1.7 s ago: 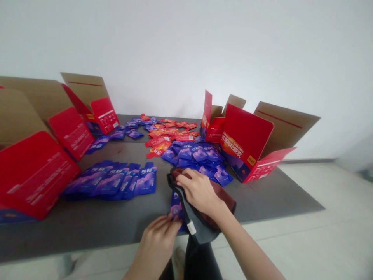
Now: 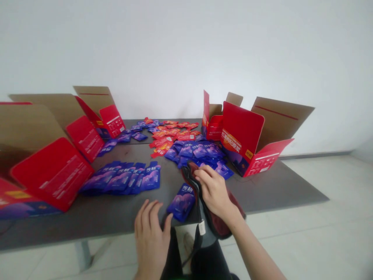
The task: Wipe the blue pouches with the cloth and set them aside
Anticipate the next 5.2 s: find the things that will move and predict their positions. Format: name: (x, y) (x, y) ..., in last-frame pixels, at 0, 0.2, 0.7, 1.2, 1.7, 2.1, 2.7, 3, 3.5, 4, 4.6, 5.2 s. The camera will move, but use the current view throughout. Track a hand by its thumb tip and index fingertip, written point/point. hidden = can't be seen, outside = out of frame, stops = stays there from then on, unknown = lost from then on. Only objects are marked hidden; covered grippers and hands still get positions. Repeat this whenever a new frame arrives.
brown and gray cloth: (210, 210) (209, 213) (217, 212) (211, 217) (206, 202) (205, 201) (207, 205) (203, 199) (207, 199) (209, 209) (216, 201) (214, 211)
blue pouch: (182, 202) (182, 203) (177, 191) (174, 192) (173, 200) (177, 202) (176, 202) (177, 198) (181, 198) (179, 201) (171, 199) (181, 200)
left hand: (170, 213)/(164, 202) (173, 213)/(185, 200) (169, 202)/(168, 201) (169, 213)/(177, 207) (168, 215)/(177, 211) (173, 217)/(182, 213) (175, 217)/(184, 214) (174, 214)/(182, 214) (177, 216)/(186, 212) (176, 218)/(185, 215) (158, 212)/(155, 218) (171, 208)/(181, 202)
right hand: (197, 176)/(191, 178) (198, 181)/(191, 182) (214, 183)/(206, 181) (182, 194)/(179, 196) (178, 184)/(175, 185) (177, 184)/(174, 184) (179, 190)/(175, 190) (179, 177)/(176, 178) (182, 180)/(177, 180) (181, 194)/(177, 195) (218, 174)/(211, 175) (193, 183)/(188, 186)

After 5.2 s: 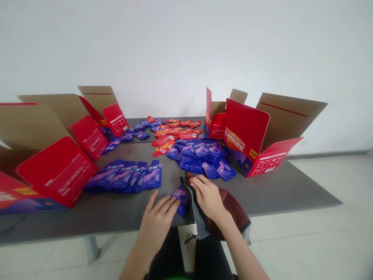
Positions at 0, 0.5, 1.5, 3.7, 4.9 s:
brown and gray cloth: (214, 212) (212, 206) (212, 211) (227, 196) (216, 220)
blue pouch: (181, 200) (123, 154) (103, 176) hidden hidden
blue pouch: (142, 136) (142, 136) (142, 136) (196, 150) (196, 191)
left hand: (171, 208)/(181, 202) (108, 171)/(106, 164) (83, 184)/(85, 178) (177, 167)/(187, 159) (185, 230)/(195, 228)
right hand: (193, 183)/(189, 185) (217, 192)/(209, 187) (221, 199)/(214, 193) (236, 199)/(230, 192) (193, 210)/(190, 214)

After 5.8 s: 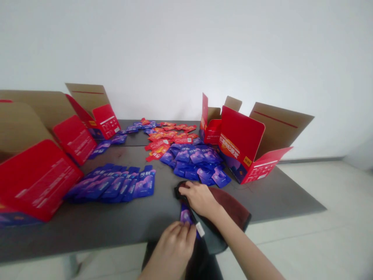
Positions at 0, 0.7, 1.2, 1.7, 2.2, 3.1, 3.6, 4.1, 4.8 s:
brown and gray cloth: (214, 216) (215, 213) (213, 217) (219, 209) (202, 226) (199, 211) (198, 221) stops
blue pouch: (186, 213) (186, 214) (185, 215) (166, 200) (161, 202) (168, 209) (173, 200) (175, 195) (176, 194)
left hand: (183, 240)/(195, 228) (184, 238)/(196, 228) (183, 238)/(195, 230) (160, 213)/(155, 207) (161, 225)/(169, 219) (155, 232)/(173, 222) (158, 230)/(172, 227) (159, 229)/(173, 225) (162, 227)/(175, 224)
right hand: (185, 194)/(181, 195) (186, 189)/(183, 190) (184, 199)/(180, 200) (219, 178)/(209, 179) (173, 208)/(169, 210) (170, 191)/(166, 192) (168, 211)/(166, 212) (170, 207)/(166, 207) (171, 208)/(169, 209)

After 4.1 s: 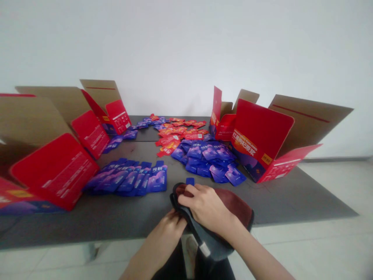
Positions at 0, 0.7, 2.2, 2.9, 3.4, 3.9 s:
brown and gray cloth: (214, 221) (216, 219) (219, 209) (230, 212) (238, 224) (241, 223)
blue pouch: (188, 191) (190, 191) (184, 204) (171, 180) (145, 173) (148, 173)
left hand: (174, 225)/(187, 222) (176, 223)/(189, 221) (177, 219)/(187, 213) (162, 197)/(170, 190) (147, 188)/(149, 183) (148, 190)/(154, 187)
right hand: (185, 204)/(181, 203) (186, 205)/(183, 205) (190, 187)/(184, 186) (221, 183)/(211, 180) (246, 209)/(234, 204) (250, 211)/(239, 205)

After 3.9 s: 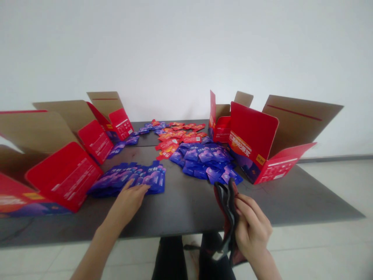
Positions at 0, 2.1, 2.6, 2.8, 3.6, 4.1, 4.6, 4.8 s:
brown and gray cloth: (230, 222) (226, 212) (232, 225) (227, 226) (226, 220) (220, 225) (218, 224) (219, 219)
blue pouch: (132, 141) (179, 143) (196, 206) (193, 207) (192, 218) (194, 199) (194, 198) (189, 214)
left hand: (146, 192)/(153, 188) (170, 151)/(173, 143) (192, 233)/(198, 210) (190, 227)/(196, 218) (183, 234)/(195, 229) (182, 236)/(194, 233) (184, 237)/(191, 238) (185, 234)/(195, 231)
right hand: (240, 211)/(228, 205) (232, 216)/(224, 210) (236, 215)/(227, 207) (214, 211)/(207, 208) (194, 201)/(190, 202) (188, 210)/(186, 212) (189, 213)/(186, 214) (188, 203)/(184, 205)

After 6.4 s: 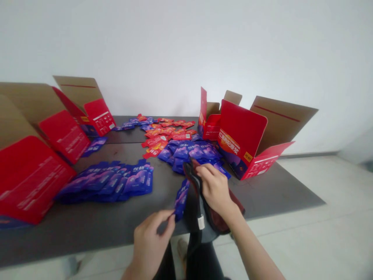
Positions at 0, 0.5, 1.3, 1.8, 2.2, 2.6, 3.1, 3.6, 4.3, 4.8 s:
brown and gray cloth: (208, 202) (205, 224) (201, 218) (201, 223) (200, 202) (202, 216) (206, 219) (209, 200) (209, 220) (222, 218)
blue pouch: (181, 200) (166, 193) (174, 193) (176, 194) (172, 203) (175, 193) (178, 192) (162, 195) (168, 203) (116, 167)
left hand: (171, 215)/(173, 215) (162, 223)/(169, 215) (164, 230)/(176, 225) (162, 230)/(174, 228) (168, 229)/(182, 222) (168, 228)/(182, 224) (170, 227)/(181, 226) (148, 209)/(148, 204) (148, 219)/(161, 211) (107, 180)/(113, 172)
right hand: (200, 174)/(193, 174) (183, 203)/(176, 205) (169, 205)/(165, 205) (171, 212)/(167, 213) (173, 183)/(168, 184) (173, 198)/(169, 199) (177, 206)/(173, 207) (204, 169)/(196, 170) (204, 195)/(194, 192) (236, 209)/(225, 204)

